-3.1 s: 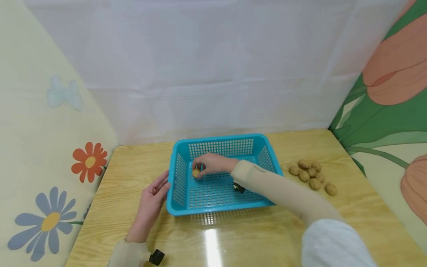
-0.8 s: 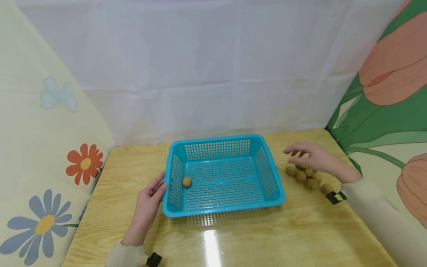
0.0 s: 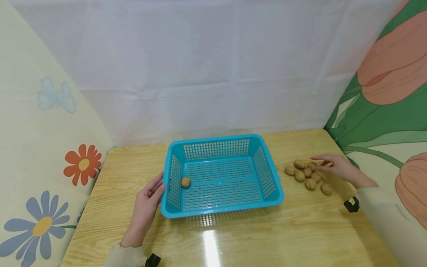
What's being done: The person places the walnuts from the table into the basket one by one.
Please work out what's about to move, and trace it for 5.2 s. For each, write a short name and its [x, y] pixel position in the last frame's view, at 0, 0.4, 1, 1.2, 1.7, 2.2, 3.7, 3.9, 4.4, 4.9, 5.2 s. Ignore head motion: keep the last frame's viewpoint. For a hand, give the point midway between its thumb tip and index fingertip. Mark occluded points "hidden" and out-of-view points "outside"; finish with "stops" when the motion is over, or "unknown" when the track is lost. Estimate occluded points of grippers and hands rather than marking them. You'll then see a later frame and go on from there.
brown walnut: [312, 166] [312, 165] [314, 165] [313, 164] [298, 158] [269, 153] [202, 180] [199, 181] stops
right hand: [306, 164] [305, 165] [309, 163] [307, 162] [291, 157] [262, 153] [193, 181] [190, 182] [197, 174] [224, 160] [247, 156]

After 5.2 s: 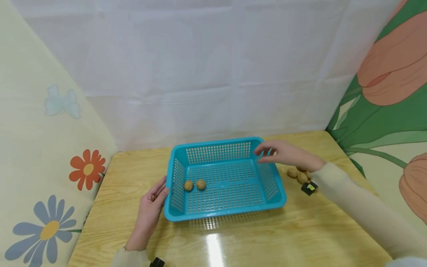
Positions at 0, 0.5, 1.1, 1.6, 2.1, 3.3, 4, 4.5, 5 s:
brown walnut: [330, 191] [330, 191] [330, 191] [330, 190] [327, 188] [279, 162] [236, 161] [216, 175] [211, 180]
right hand: [249, 159] [288, 163] [322, 183] [323, 190] [320, 186] [271, 161] [228, 162] [207, 176] [202, 180]

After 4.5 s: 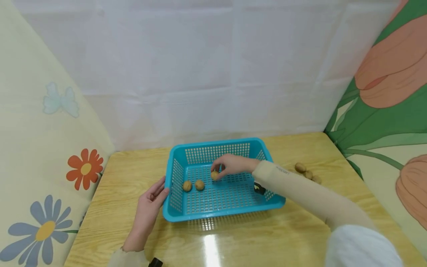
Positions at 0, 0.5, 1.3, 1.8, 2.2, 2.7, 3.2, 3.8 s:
right hand: [206, 177] [201, 180] [224, 163] [257, 160] [286, 166] [308, 175] [309, 181] [311, 181]

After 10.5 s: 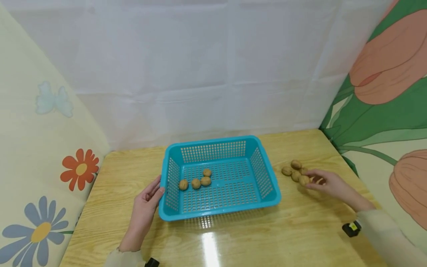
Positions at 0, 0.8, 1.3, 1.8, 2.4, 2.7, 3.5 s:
brown walnut: [304, 180] [280, 165] [251, 158] [222, 156] [212, 168] [207, 171] [205, 172]
right hand: [297, 180] [274, 165] [243, 159] [214, 158] [203, 169] [198, 172] [203, 164]

